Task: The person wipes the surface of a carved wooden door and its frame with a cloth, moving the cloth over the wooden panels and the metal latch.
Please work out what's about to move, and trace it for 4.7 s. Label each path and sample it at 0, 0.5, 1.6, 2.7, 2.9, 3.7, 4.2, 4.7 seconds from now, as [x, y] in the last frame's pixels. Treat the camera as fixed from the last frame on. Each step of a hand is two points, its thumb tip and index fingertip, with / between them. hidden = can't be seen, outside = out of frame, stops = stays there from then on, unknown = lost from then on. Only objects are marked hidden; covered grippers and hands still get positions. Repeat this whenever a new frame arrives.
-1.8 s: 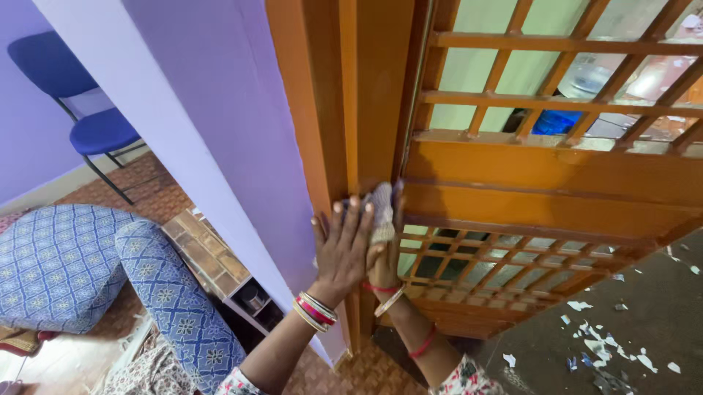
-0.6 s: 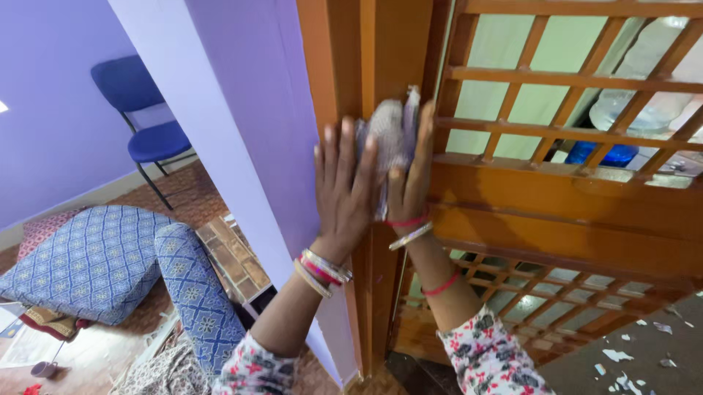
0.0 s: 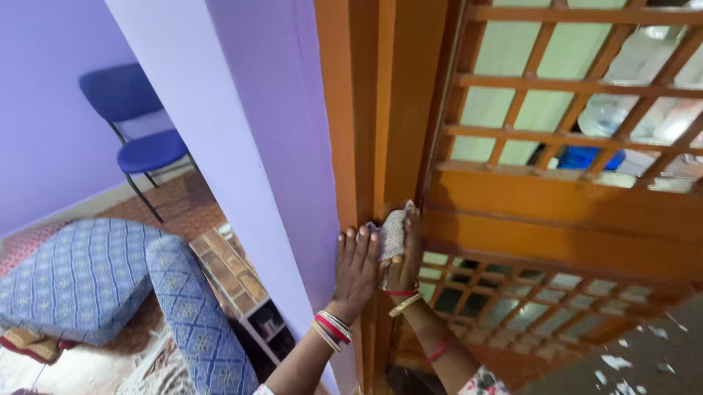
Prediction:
grey knitted cleaning cloth: [392, 233] [397, 223] [427, 156] [412, 204] [397, 275] [391, 245] [377, 234] [388, 255]
left hand: [384, 259]/[373, 234] [396, 248]/[374, 215] [427, 181]/[393, 133] [413, 240]/[378, 195] [393, 299]/[372, 269] [392, 267]/[366, 237] [374, 261]/[349, 232] [387, 274]/[367, 248]
right hand: [399, 254]/[407, 217] [406, 240]/[418, 204] [435, 190]/[451, 137] [419, 233]/[434, 188] [403, 290]/[415, 258] [394, 247]/[411, 222] [385, 253]/[393, 222] [393, 271]/[402, 245]

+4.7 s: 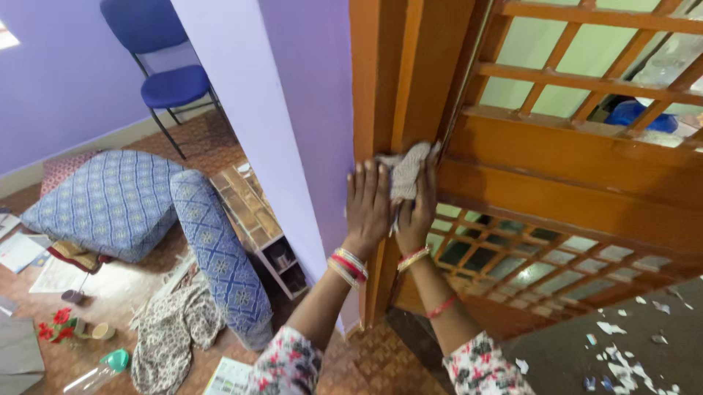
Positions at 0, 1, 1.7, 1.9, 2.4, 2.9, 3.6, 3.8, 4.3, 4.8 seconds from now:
grey knitted cleaning cloth: [404, 173] [373, 275] [364, 251] [361, 246] [362, 227] [380, 230] [386, 246] [386, 247] [389, 220] [406, 198]
left hand: [400, 193]/[380, 163] [383, 306]/[362, 275] [373, 289]/[352, 256] [368, 282]/[347, 247] [373, 265]/[351, 236] [398, 275]/[371, 242] [410, 290]/[381, 256] [411, 291]/[384, 252] [420, 269]/[389, 223] [431, 254]/[402, 201]
right hand: [409, 191]/[421, 163] [371, 300]/[376, 270] [368, 260]/[384, 231] [366, 251]/[381, 240] [367, 245]/[380, 217] [399, 261]/[416, 233] [387, 271]/[408, 251] [399, 263]/[415, 235] [397, 250]/[410, 220] [406, 218]/[428, 188]

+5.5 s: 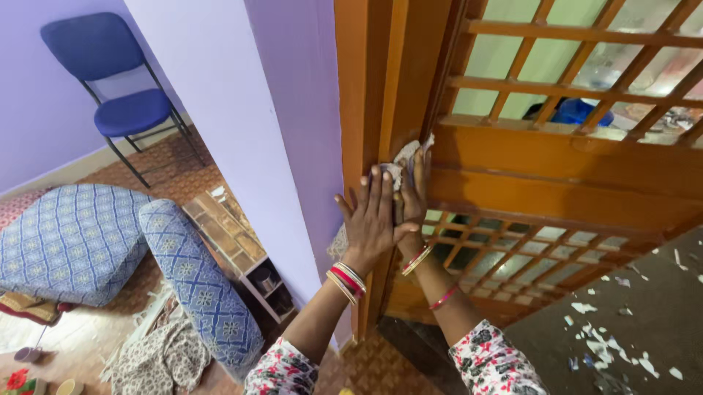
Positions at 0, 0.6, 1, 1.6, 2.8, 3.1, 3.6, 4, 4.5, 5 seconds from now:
grey knitted cleaning cloth: [392, 176] [403, 106] [395, 127] [394, 195] [392, 321] [397, 286] [397, 306] [397, 311] [401, 283] [402, 278]
left hand: [419, 224]/[383, 173] [420, 149]/[383, 94] [410, 159]/[376, 106] [399, 229]/[377, 191] [415, 355]/[391, 325] [429, 339]/[401, 301] [420, 344]/[396, 315] [424, 354]/[399, 318] [431, 323]/[405, 289] [429, 319]/[402, 285]
right hand: [397, 193]/[405, 159] [396, 128]/[414, 91] [389, 147]/[404, 110] [394, 223]/[412, 178] [404, 324]/[417, 284] [408, 317]/[426, 266] [393, 328]/[414, 297] [393, 328]/[415, 295] [402, 299]/[424, 266] [404, 285]/[427, 255]

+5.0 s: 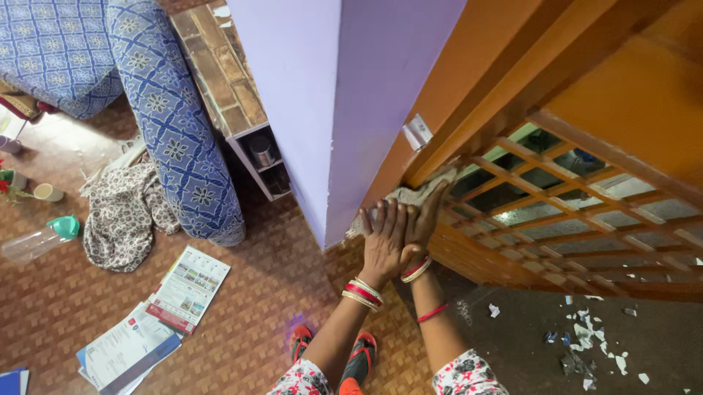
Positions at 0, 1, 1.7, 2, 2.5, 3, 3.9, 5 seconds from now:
grey knitted cleaning cloth: [405, 197] [438, 194] [421, 215] [428, 185] [412, 195] [412, 190] [403, 221] outside
left hand: [421, 246]/[402, 204] [448, 254]/[430, 201] [416, 273]/[399, 216] [425, 245]/[410, 189] [421, 244]/[399, 194] [425, 241]/[401, 187] [409, 256]/[395, 218] outside
right hand: [408, 206]/[442, 179] [441, 209]/[474, 180] [430, 238]/[461, 210] [427, 204]/[458, 178] [429, 208]/[426, 194] [413, 204]/[437, 176] [406, 238]/[420, 222] outside

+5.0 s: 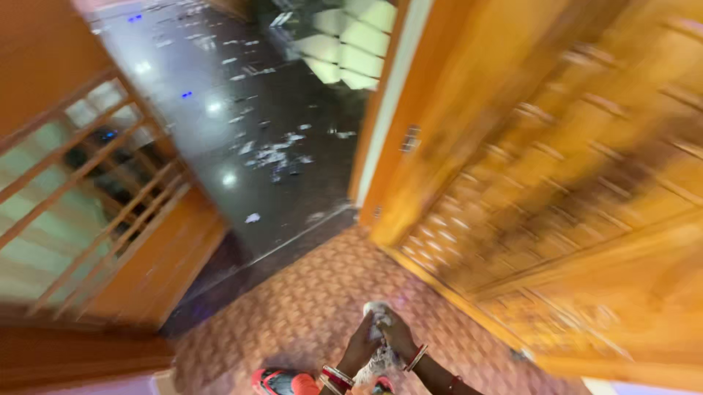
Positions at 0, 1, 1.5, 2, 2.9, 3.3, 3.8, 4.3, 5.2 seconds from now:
grey knitted cleaning cloth: [378, 335] outside outside outside outside outside outside outside outside
left hand: [384, 338]/[373, 306] outside outside outside outside outside outside outside outside
right hand: [373, 319]/[375, 302] outside outside outside outside outside outside outside outside

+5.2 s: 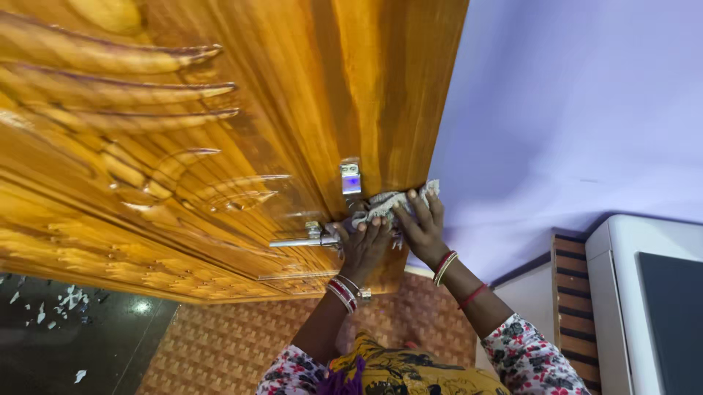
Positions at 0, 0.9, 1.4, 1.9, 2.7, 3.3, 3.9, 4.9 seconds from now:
grey knitted cleaning cloth: [384, 208] [391, 217] [371, 211] [310, 233] [374, 256] [429, 241] [436, 203] [442, 185]
left hand: [389, 236]/[388, 219] [396, 242]/[398, 223] [376, 261]/[359, 218] [312, 275]/[296, 240] [401, 298]/[384, 259] [443, 275]/[421, 249] [465, 245]/[432, 212] [487, 240]/[437, 199]
right hand: [398, 219]/[396, 207] [401, 232]/[403, 217] [374, 240]/[379, 215] [311, 264]/[307, 243] [398, 274]/[395, 258] [443, 257]/[441, 242] [445, 213]/[447, 192] [453, 194]/[455, 172]

